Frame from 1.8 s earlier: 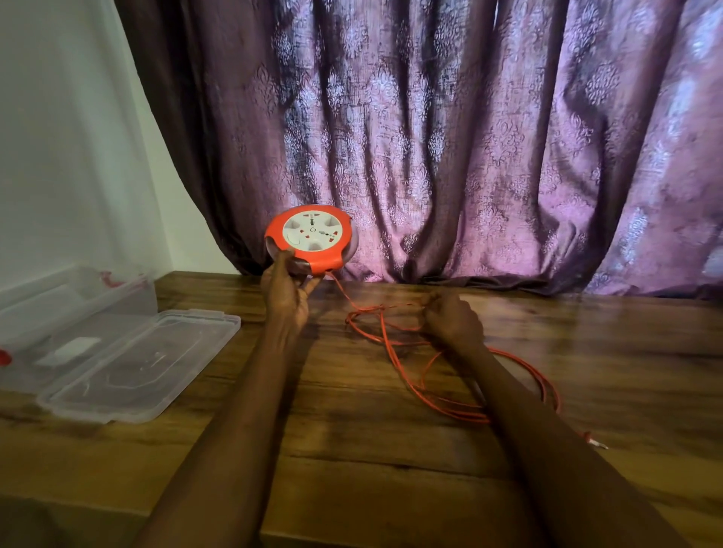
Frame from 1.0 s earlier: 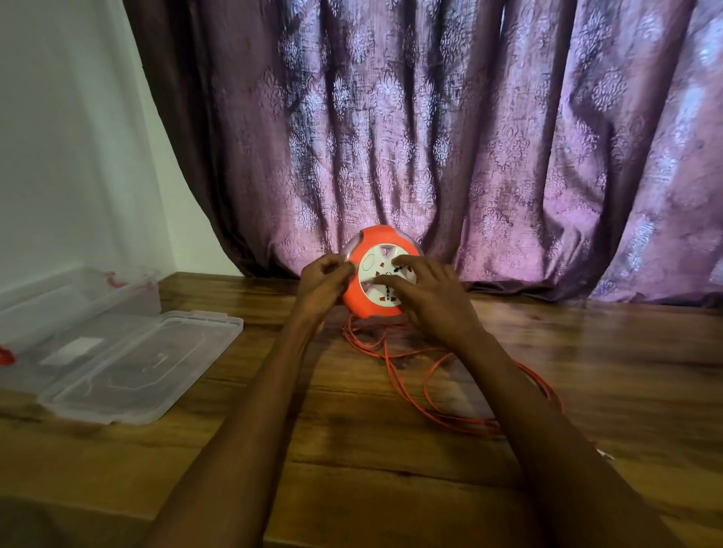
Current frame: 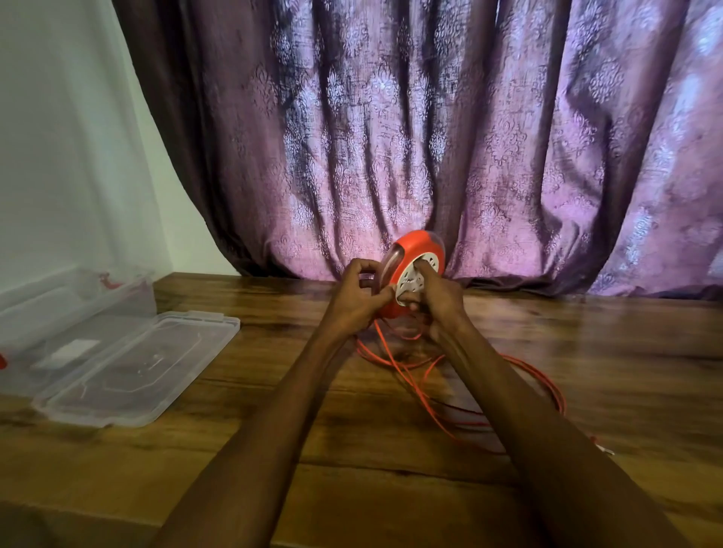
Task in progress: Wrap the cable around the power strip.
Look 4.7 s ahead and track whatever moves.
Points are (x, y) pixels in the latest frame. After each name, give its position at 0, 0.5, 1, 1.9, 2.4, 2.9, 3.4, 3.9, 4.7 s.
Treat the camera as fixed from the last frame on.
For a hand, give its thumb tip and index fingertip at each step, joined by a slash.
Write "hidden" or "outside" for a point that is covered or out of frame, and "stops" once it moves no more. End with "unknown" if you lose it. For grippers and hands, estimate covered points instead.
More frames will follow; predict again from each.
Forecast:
round orange and white power strip reel: (411, 272) (389, 265) (379, 296) (395, 265) (370, 260) (329, 239) (364, 240) (363, 251) (333, 244)
orange cable with plug: (420, 386) (413, 384) (408, 394) (419, 387) (423, 380) (422, 374) stops
left hand: (392, 289)/(379, 271) (357, 266)/(356, 266) (359, 276)/(361, 280) (368, 274)/(358, 272) (346, 270)/(353, 286) (327, 263)/(329, 260) (343, 264)/(355, 268) (342, 269)/(350, 276) (323, 262)/(327, 266)
right hand: (413, 265)/(409, 282) (399, 273)/(406, 262) (398, 315)/(371, 310) (401, 287)/(390, 248) (411, 282)/(406, 279) (359, 304)/(374, 305) (391, 274)/(396, 247) (396, 279)/(400, 271) (397, 326)/(389, 327)

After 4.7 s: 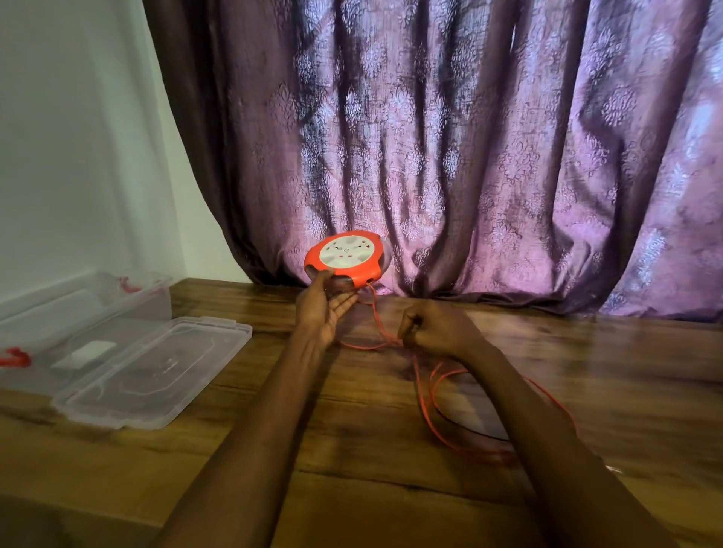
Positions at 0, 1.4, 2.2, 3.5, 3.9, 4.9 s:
round orange and white power strip reel: (347, 256) (319, 248) (321, 258) (349, 258) (357, 262) (356, 265)
orange cable with plug: (428, 386) (413, 393) (422, 384) (426, 368) (428, 376) (442, 376)
left hand: (336, 274)/(340, 277) (302, 263)/(308, 266) (304, 269)/(309, 273) (318, 267)/(331, 267) (329, 268)/(338, 271) (328, 273)/(328, 277)
right hand: (407, 340)/(400, 340) (331, 327)/(338, 326) (385, 338)/(383, 336) (406, 312)/(407, 315) (421, 325)/(424, 324) (398, 285)/(385, 266)

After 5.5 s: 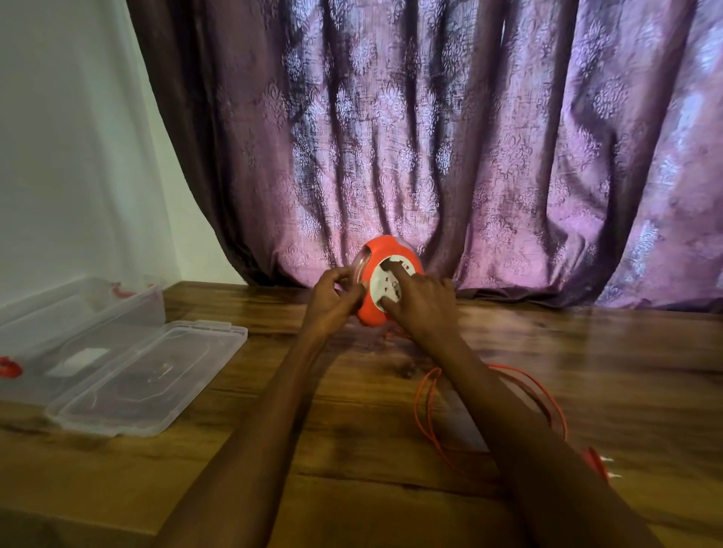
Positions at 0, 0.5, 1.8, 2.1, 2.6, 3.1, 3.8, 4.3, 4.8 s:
round orange and white power strip reel: (387, 280) (387, 271) (375, 279) (367, 287) (367, 304) (387, 281) (370, 286) (375, 292) (393, 287)
orange cable with plug: (434, 384) (441, 384) (406, 384) (395, 380) (389, 383) (399, 385) (390, 373) stops
left hand: (365, 284)/(355, 274) (361, 279)/(351, 275) (345, 277)/(345, 281) (343, 277)/(345, 284) (346, 283)/(351, 285) (368, 285)/(358, 278) (347, 274)/(346, 279) (353, 278)/(350, 279) (379, 291)/(364, 283)
right hand: (382, 299)/(389, 263) (402, 262)/(401, 283) (401, 289)/(389, 276) (408, 317)/(367, 304) (381, 322)/(357, 318) (388, 303)/(386, 269) (393, 292)/(386, 281) (390, 312)/(368, 286) (383, 290)/(402, 273)

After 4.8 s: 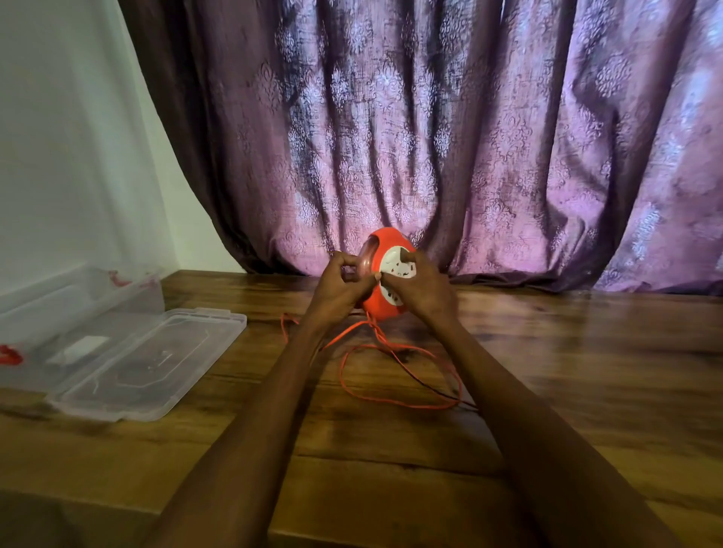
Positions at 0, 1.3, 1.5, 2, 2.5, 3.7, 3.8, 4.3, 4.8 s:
round orange and white power strip reel: (391, 272) (335, 235) (329, 238) (330, 240) (327, 245) (406, 269) (409, 272) (380, 256) (375, 280)
orange cable with plug: (389, 354) (410, 325) (408, 324) (398, 333) (396, 347) (391, 356) (389, 349) (370, 351) (339, 360)
left hand: (377, 276)/(362, 269) (324, 253)/(310, 255) (319, 254)/(305, 256) (320, 255)/(305, 256) (319, 256)/(306, 260) (389, 285)/(375, 266) (392, 290)/(379, 269) (349, 260)/(345, 259) (353, 265)/(354, 266)
right hand: (381, 275)/(400, 258) (436, 283)/(433, 293) (443, 293)/(438, 298) (414, 306)/(400, 295) (424, 355)/(416, 357) (400, 262)/(408, 266) (412, 260)/(409, 279) (405, 270)/(400, 259) (397, 298)/(365, 282)

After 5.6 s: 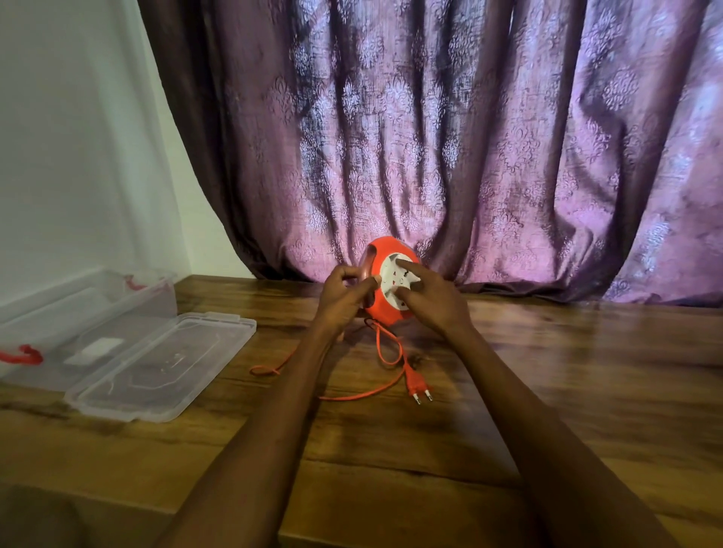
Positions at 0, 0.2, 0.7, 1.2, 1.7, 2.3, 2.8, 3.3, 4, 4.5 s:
round orange and white power strip reel: (393, 279) (369, 262) (349, 258) (345, 262) (344, 262) (345, 246) (336, 246) (338, 240) (343, 247) (380, 274)
orange cable with plug: (386, 362) (387, 344) (392, 358) (399, 351) (402, 341) (398, 356) (394, 357) (381, 352) (374, 345) (371, 356)
left hand: (377, 279)/(363, 276) (357, 267)/(349, 272) (341, 265)/(327, 266) (339, 266)/(325, 271) (337, 267)/(323, 272) (335, 259)/(321, 262) (326, 258)/(317, 264) (325, 255)/(318, 261) (329, 263)/(322, 263) (352, 269)/(351, 272)
right hand: (394, 290)/(397, 260) (377, 291)/(386, 284) (377, 303)/(373, 293) (404, 275)/(400, 270) (433, 263)/(429, 273) (377, 296)/(382, 273) (385, 296)/(384, 279) (406, 304)/(393, 302) (391, 319)/(395, 330) (410, 308)/(384, 284)

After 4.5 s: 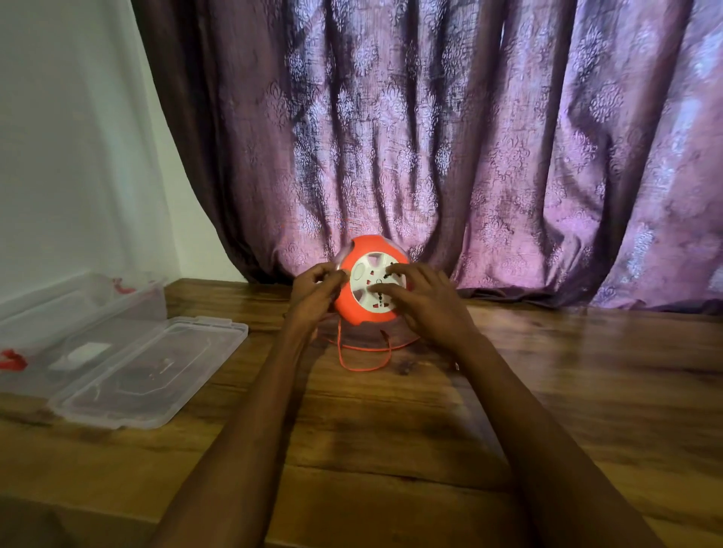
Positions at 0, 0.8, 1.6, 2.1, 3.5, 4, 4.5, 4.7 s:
round orange and white power strip reel: (373, 279) (398, 280) (380, 286) (384, 295) (337, 269) (324, 265) (342, 265) (365, 275)
orange cable with plug: (364, 362) (383, 345) (380, 361) (375, 370) (343, 328) (415, 296) (371, 323) (343, 322)
left hand: (345, 274)/(345, 277) (378, 284)/(368, 273) (358, 274)/(356, 283) (366, 278)/(363, 287) (321, 275)/(321, 280) (307, 272)/(304, 275) (314, 271)/(309, 277) (340, 275)/(334, 277)
right hand: (403, 313)/(377, 289) (387, 293)/(406, 263) (404, 295)/(391, 282) (402, 318)/(380, 289) (355, 324)/(364, 337) (427, 311)/(430, 316) (404, 314)/(396, 313) (396, 295)/(392, 273)

